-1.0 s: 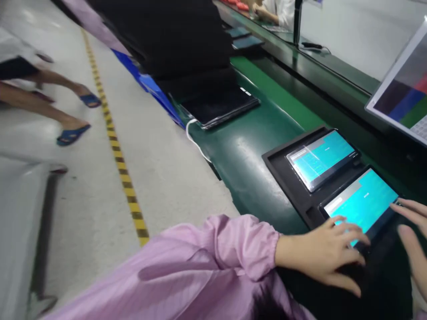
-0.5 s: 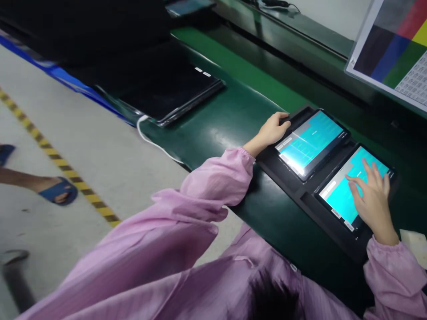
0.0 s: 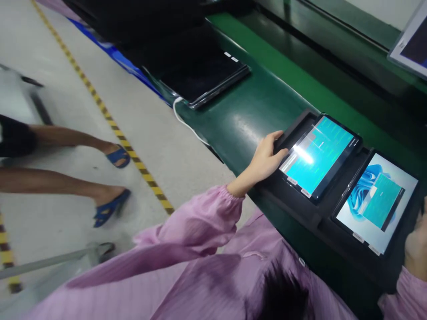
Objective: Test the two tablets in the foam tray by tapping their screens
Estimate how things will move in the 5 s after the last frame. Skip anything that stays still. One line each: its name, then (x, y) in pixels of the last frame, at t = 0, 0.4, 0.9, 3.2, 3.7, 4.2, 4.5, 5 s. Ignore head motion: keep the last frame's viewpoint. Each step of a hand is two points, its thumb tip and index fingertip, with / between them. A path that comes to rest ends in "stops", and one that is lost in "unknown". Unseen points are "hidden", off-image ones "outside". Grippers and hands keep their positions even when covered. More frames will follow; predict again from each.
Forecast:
left hand: (285, 149)/(283, 132) (299, 159)/(285, 130) (281, 162)/(284, 132) (284, 169)/(288, 141) (283, 166)/(289, 141) (289, 166)/(291, 141) (304, 165)/(303, 139) (306, 161)/(310, 155)
right hand: (425, 216)/outside (373, 223)/(369, 206) (348, 231)/(341, 222) unknown

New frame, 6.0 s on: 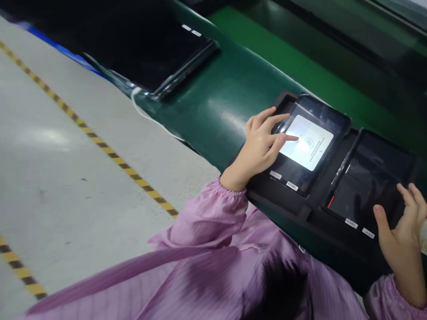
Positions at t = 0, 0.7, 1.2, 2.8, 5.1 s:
black tablet: (370, 184) (370, 184) (370, 184) hidden (384, 189)
right hand: (376, 206)/(395, 184) (381, 185)/(409, 173) (393, 183)/(410, 172) unknown

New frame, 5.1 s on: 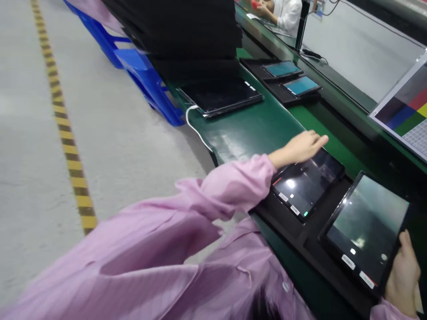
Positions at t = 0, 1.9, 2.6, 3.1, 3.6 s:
black tablet: (367, 231) (365, 262) stops
black tablet: (308, 182) outside outside (403, 195) (365, 186)
left hand: (328, 140)/(321, 152) (369, 229)/(365, 165) (373, 248)/(360, 168) (371, 253)/(356, 172) (311, 157)/(322, 173)
right hand: (398, 231)/(403, 229) outside unknown

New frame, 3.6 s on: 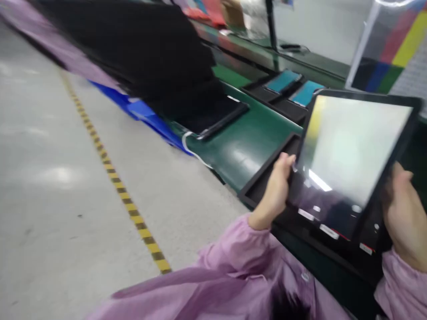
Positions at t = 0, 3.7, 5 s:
black tablet: (350, 163) (305, 172) (305, 172)
white foam block: hidden (380, 195) (333, 180)
left hand: (285, 148)/(311, 161) (286, 213)/(295, 199) (287, 204)/(290, 186)
right hand: (395, 183)/(387, 154) (367, 216)/(390, 193) (328, 193)/(341, 174)

